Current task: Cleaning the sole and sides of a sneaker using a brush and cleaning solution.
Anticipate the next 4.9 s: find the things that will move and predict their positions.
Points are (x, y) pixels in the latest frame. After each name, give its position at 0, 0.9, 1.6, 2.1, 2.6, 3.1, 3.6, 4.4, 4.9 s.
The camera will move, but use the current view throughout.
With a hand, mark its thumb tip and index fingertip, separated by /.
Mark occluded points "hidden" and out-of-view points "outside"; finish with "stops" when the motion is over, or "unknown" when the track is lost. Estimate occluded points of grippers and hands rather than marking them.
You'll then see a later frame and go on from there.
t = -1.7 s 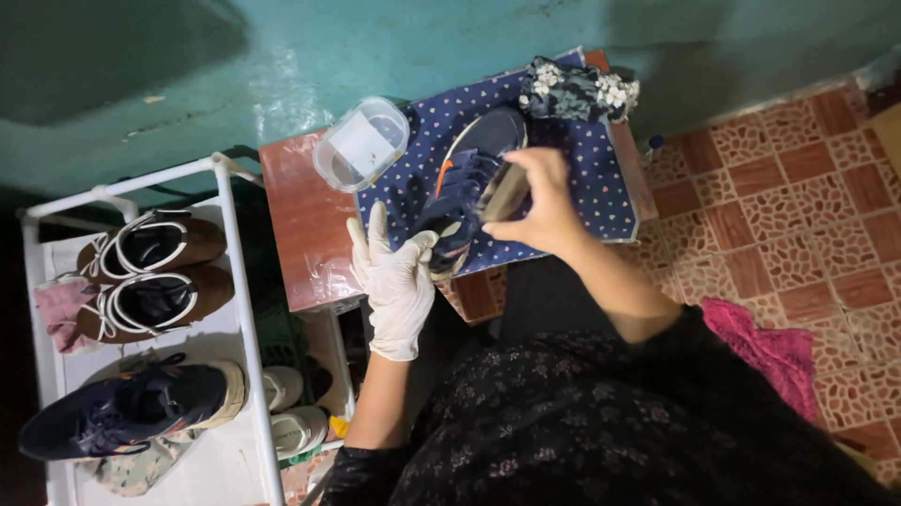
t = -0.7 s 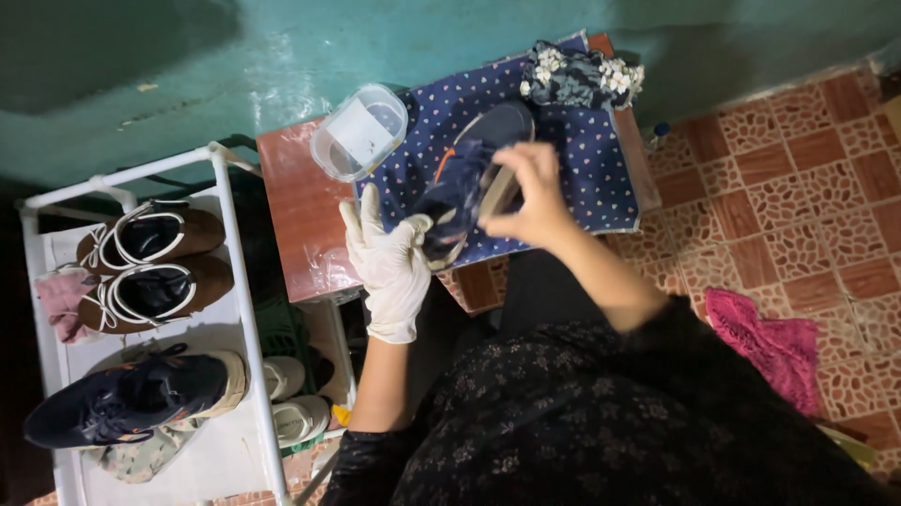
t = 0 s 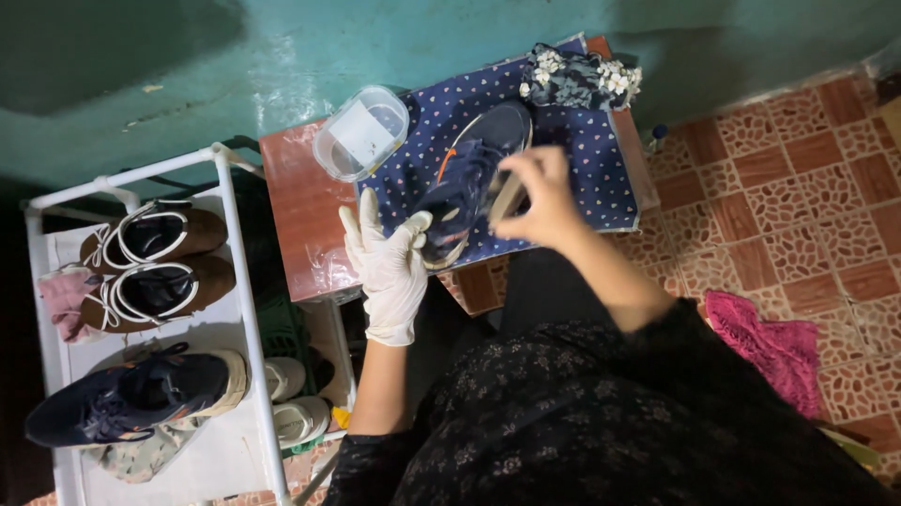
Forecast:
wooden shoe brush: (504, 197) (490, 157) (587, 142) (519, 136) (497, 170) (500, 130) (499, 141) (487, 137) (501, 131)
left hand: (431, 233)/(395, 192) (436, 244)/(432, 225) (443, 240)/(431, 214) (453, 215)/(445, 176) (440, 194)/(431, 179) (444, 200)/(434, 183) stops
right hand: (500, 227)/(506, 166) (481, 192)/(491, 112) (560, 166)/(606, 98) (493, 170)/(537, 77) (485, 209)/(496, 130) (485, 162)/(503, 81) (491, 166)/(498, 97) (482, 168)/(474, 106) (489, 164)/(503, 95)

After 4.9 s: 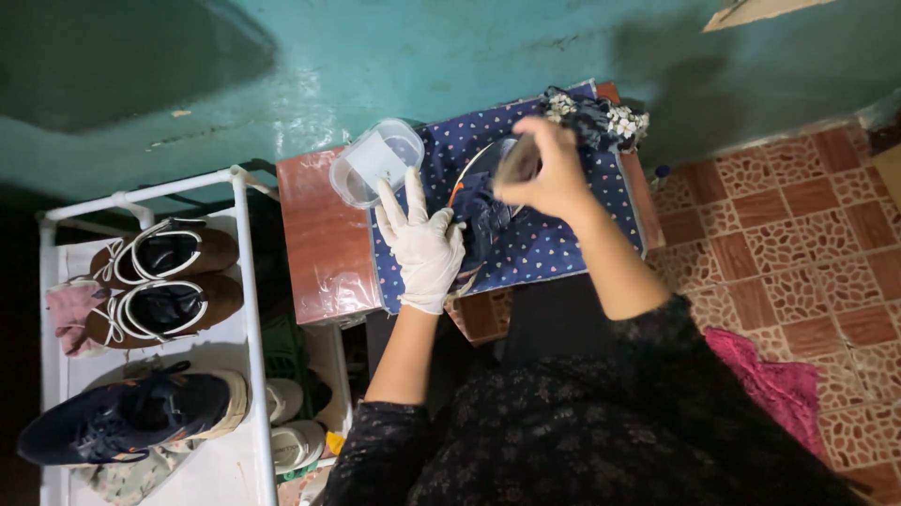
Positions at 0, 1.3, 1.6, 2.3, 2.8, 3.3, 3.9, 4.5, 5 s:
wooden shoe brush: (515, 164) (538, 183) (513, 186) (497, 188) (492, 203) (498, 206) (502, 202) (533, 171) (526, 177)
left hand: (458, 229)/(450, 213) (462, 231)/(453, 216) (461, 230)/(451, 216) (460, 228)/(451, 216) (459, 229)/(450, 215) (462, 225)/(450, 215) (461, 223)/(450, 219) (494, 251)/(480, 236) (493, 250)/(478, 239)
right hand: (502, 195)/(520, 131) (515, 207)/(555, 149) (490, 222)/(523, 149) (484, 218)/(492, 150) (481, 235)/(484, 169) (486, 240)/(492, 169) (490, 234)/(498, 164) (510, 197)/(547, 133) (501, 205)/(546, 137)

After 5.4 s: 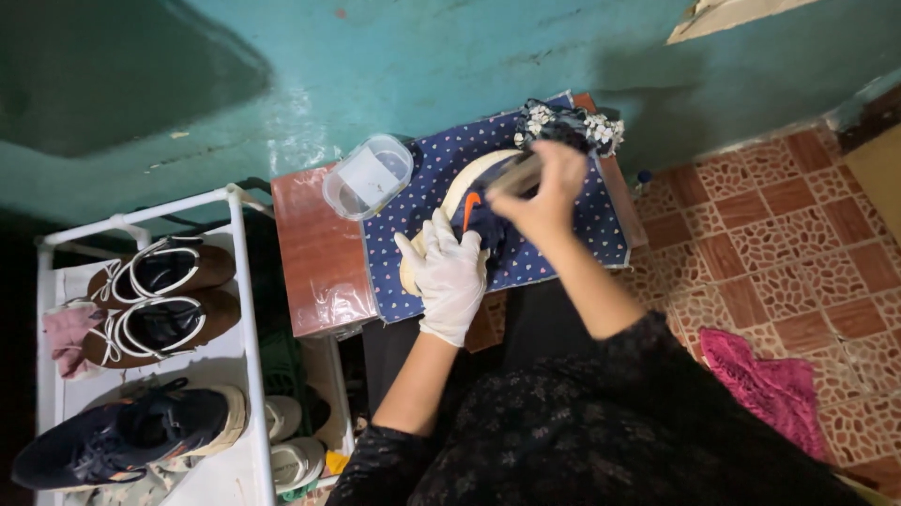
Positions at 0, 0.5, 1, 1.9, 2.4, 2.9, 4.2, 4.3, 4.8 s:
wooden shoe brush: (514, 177) (515, 189) (515, 162) (475, 191) (531, 145) (505, 178) (542, 169) (547, 169) (530, 180)
right hand: (494, 200)/(532, 146) (491, 217)/(535, 161) (487, 181)/(528, 119) (458, 214)/(464, 168) (505, 159)/(544, 108) (485, 202)/(517, 155) (522, 189)/(564, 146) (523, 190)/(572, 147) (504, 208)/(551, 151)

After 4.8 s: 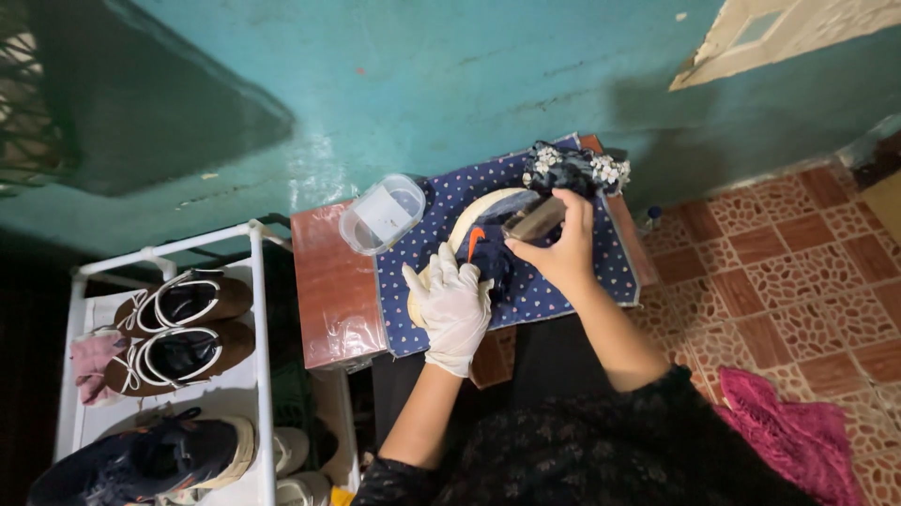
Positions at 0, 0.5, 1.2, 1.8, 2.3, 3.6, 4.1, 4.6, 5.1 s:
wooden shoe brush: (536, 219) (576, 217) (576, 227) (504, 221) (539, 207) (535, 234) (514, 242) (534, 229) (515, 229)
right hand: (512, 246)/(557, 192) (573, 208)/(607, 188) (568, 223)/(607, 189) (481, 247)/(517, 190) (517, 233)/(553, 181) (508, 248)/(556, 194) (492, 266)/(529, 208) (511, 255)/(558, 200) (497, 252)/(525, 195)

